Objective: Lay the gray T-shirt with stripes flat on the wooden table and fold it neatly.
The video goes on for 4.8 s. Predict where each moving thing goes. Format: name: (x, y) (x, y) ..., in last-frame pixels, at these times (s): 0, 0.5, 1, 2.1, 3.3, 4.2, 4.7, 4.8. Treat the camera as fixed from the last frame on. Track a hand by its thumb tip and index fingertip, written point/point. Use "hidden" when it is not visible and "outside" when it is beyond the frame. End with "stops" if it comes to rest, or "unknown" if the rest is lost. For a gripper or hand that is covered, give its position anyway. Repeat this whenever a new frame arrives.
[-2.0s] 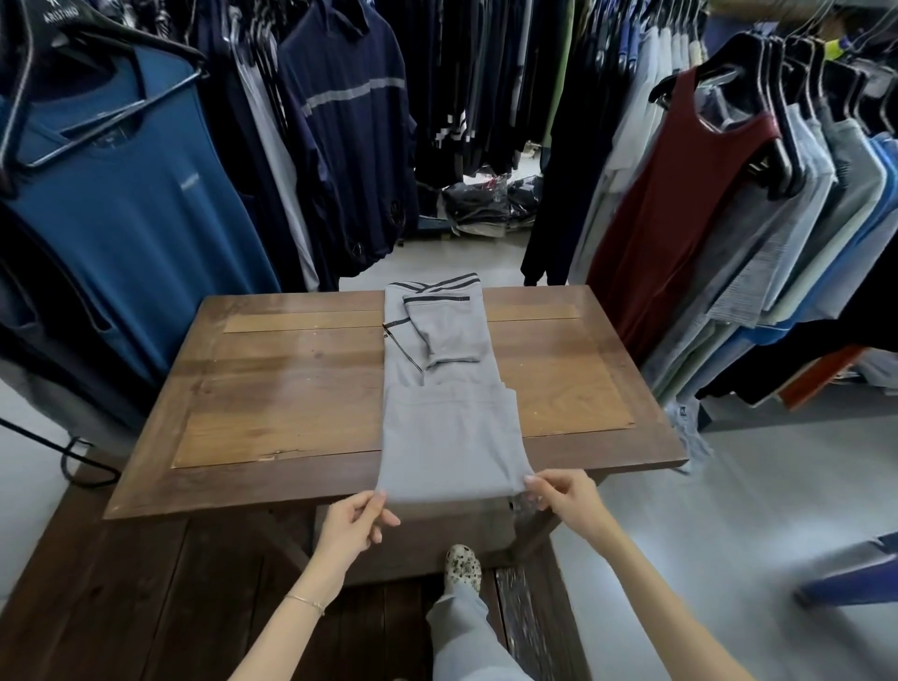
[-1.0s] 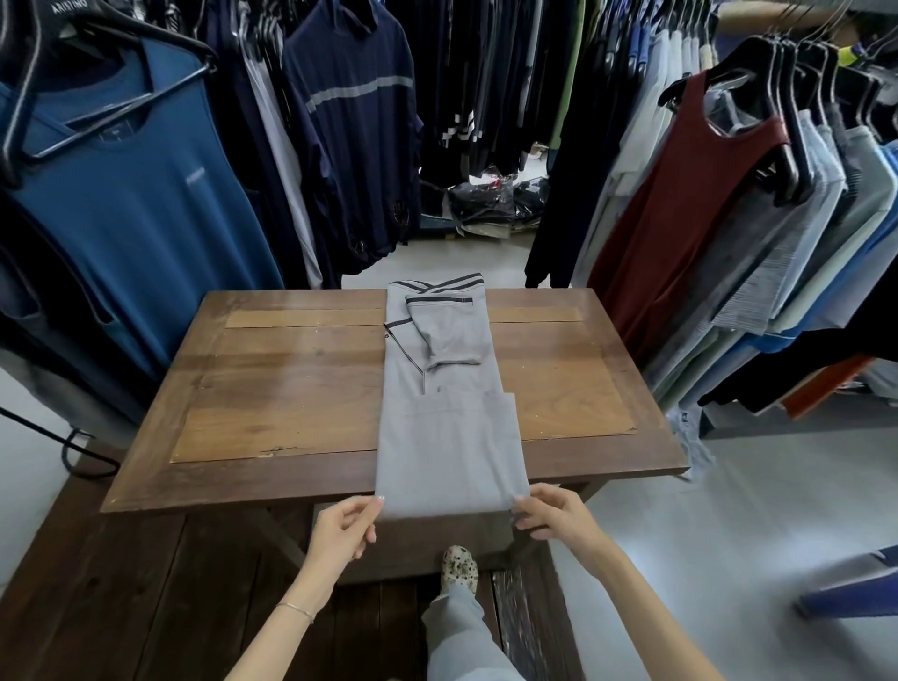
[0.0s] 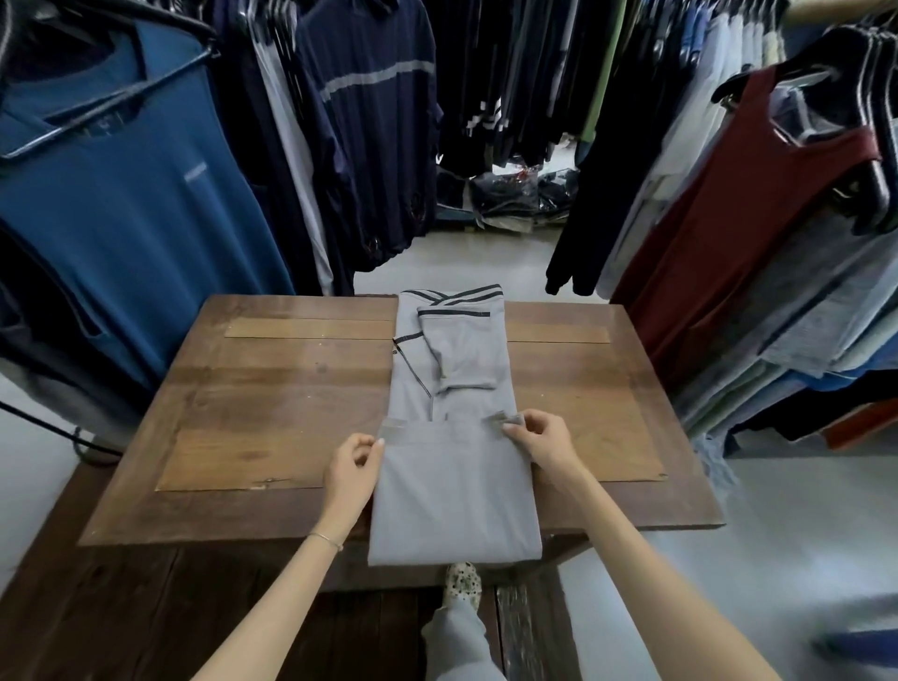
left hand: (382, 441)/(381, 450) (451, 486)/(458, 453) (390, 476)/(390, 441) (360, 571)/(407, 505) (386, 422)/(395, 426) (376, 454)/(367, 434) (377, 502)/(369, 502) (378, 504)/(371, 504)
right hand: (500, 429)/(504, 431) (458, 473)/(456, 441) (520, 485)/(524, 450) (535, 571)/(512, 522) (514, 428)/(515, 454) (544, 454)/(538, 460) (534, 525)/(533, 523) (526, 523)/(528, 518)

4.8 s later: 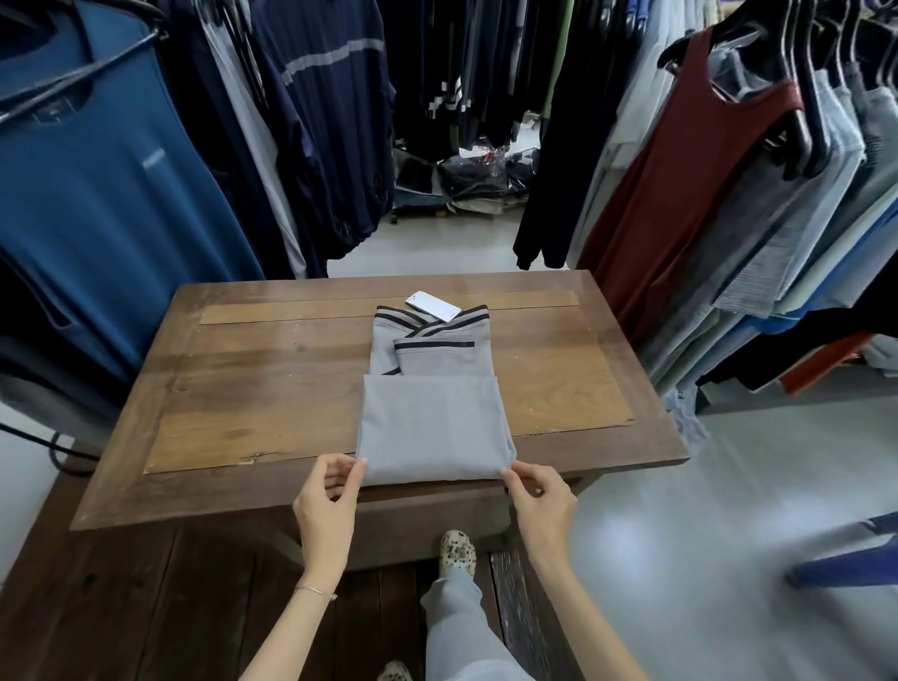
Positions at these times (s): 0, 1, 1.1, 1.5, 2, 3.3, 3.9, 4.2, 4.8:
left hand: (365, 465)/(357, 465) (362, 473)/(359, 478) (359, 473)/(356, 477) (354, 464)/(355, 465) (422, 420)/(411, 387) (437, 417)/(438, 398) (433, 412)/(436, 381) (431, 412)/(432, 384) (395, 534)/(411, 445)
right hand: (506, 471)/(508, 466) (510, 466)/(509, 464) (508, 457)/(503, 464) (510, 441)/(512, 439) (450, 415)/(455, 382) (453, 409)/(464, 428) (453, 319)/(449, 301) (434, 355)/(440, 336) (481, 529)/(453, 446)

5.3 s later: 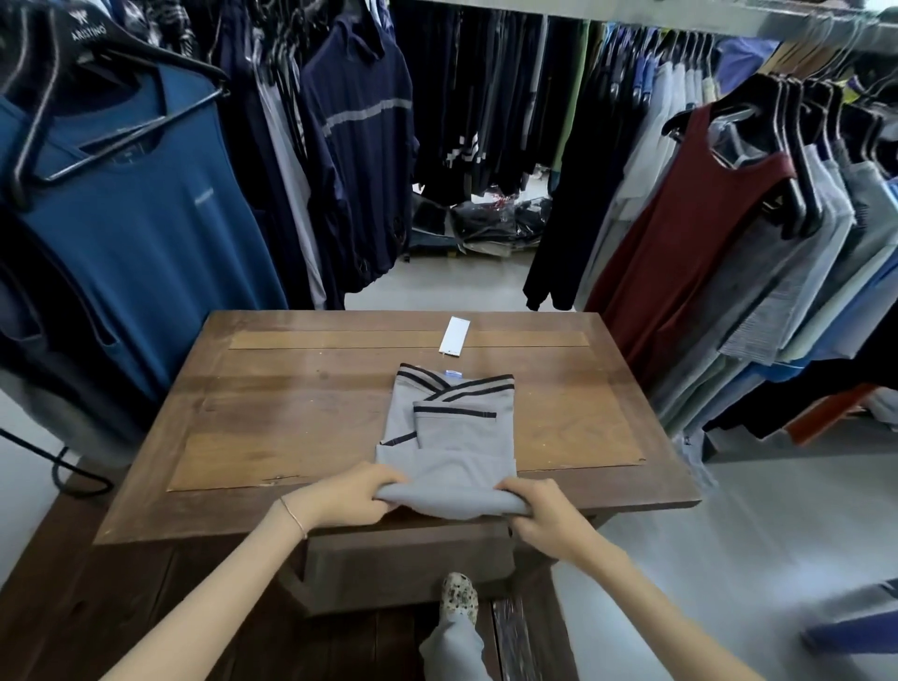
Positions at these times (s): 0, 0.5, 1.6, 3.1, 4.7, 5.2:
gray T-shirt with black stripes: (452, 452) (454, 402) (452, 417) (454, 419) (486, 362) (516, 400)
left hand: (393, 496)/(406, 511) (414, 360)/(411, 358) (436, 389)/(437, 384) (421, 408)/(419, 417) (427, 335)/(465, 338) unknown
right hand: (515, 514)/(493, 506) (504, 380)/(500, 382) (464, 394)/(458, 384) (491, 413)/(501, 425) (452, 428)/(457, 394) unknown

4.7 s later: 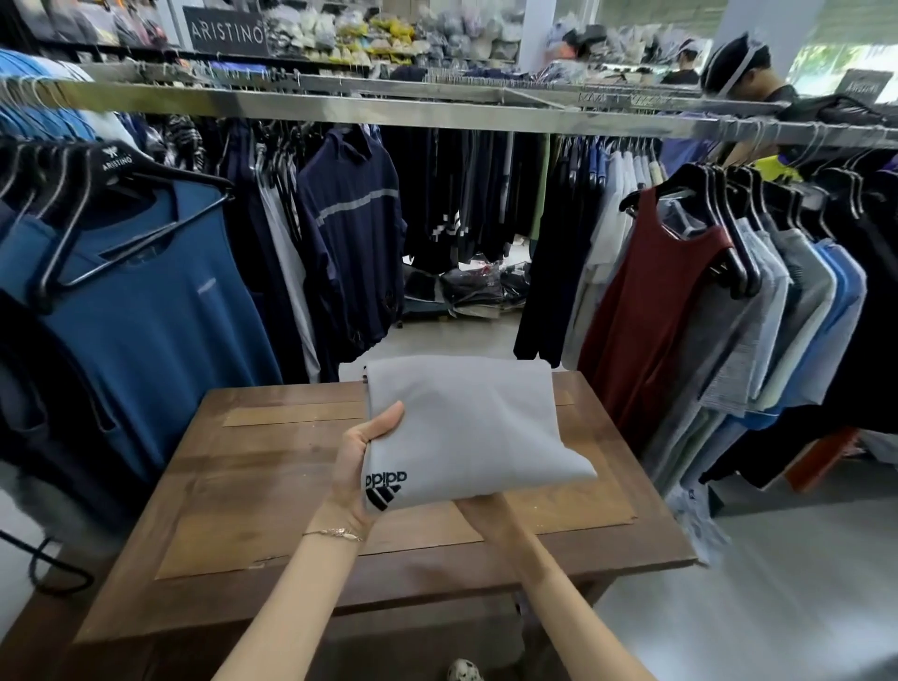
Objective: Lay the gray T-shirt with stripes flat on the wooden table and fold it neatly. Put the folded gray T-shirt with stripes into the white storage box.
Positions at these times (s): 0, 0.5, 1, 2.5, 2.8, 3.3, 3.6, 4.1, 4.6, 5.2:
gray T-shirt with black stripes: (466, 428) (495, 463) (528, 502) outside hidden hidden hidden hidden hidden hidden

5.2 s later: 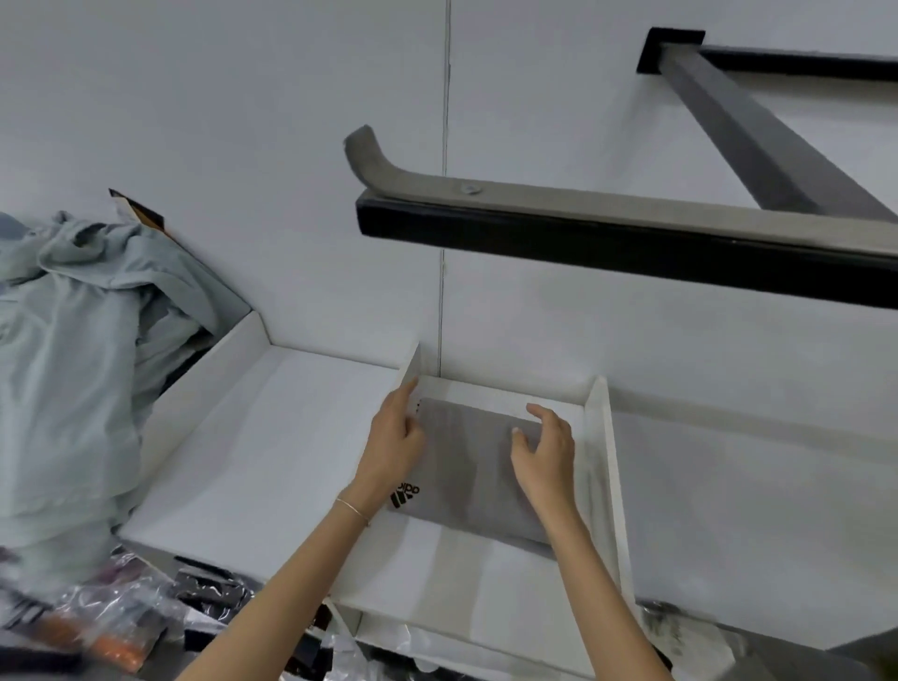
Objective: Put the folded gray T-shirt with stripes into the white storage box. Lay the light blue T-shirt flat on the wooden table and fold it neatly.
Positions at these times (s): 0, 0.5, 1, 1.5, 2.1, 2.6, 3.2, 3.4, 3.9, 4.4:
light blue T-shirt: (180, 295) (180, 295) (163, 260) (153, 243) (202, 215) (194, 312) (156, 216) (120, 151) (52, 20) outside
pale green T-shirt: (63, 393) (63, 393) (104, 423) (93, 403) (61, 420) (61, 420) (70, 420) (98, 384) (43, 389) hidden
left hand: (405, 417)/(413, 375) (175, 354)/(186, 316) outside outside (93, 236)/(99, 251) (81, 241)/(93, 205) (18, 297)/(25, 314) (25, 305)/(24, 317) outside/(8, 220) outside
right hand: (519, 428)/(527, 403) (291, 334)/(285, 312) (80, 294)/(78, 290) (45, 159)/(37, 148) (48, 45)/outside (130, 264)/(127, 270) (74, 105)/(90, 125) outside outside outside

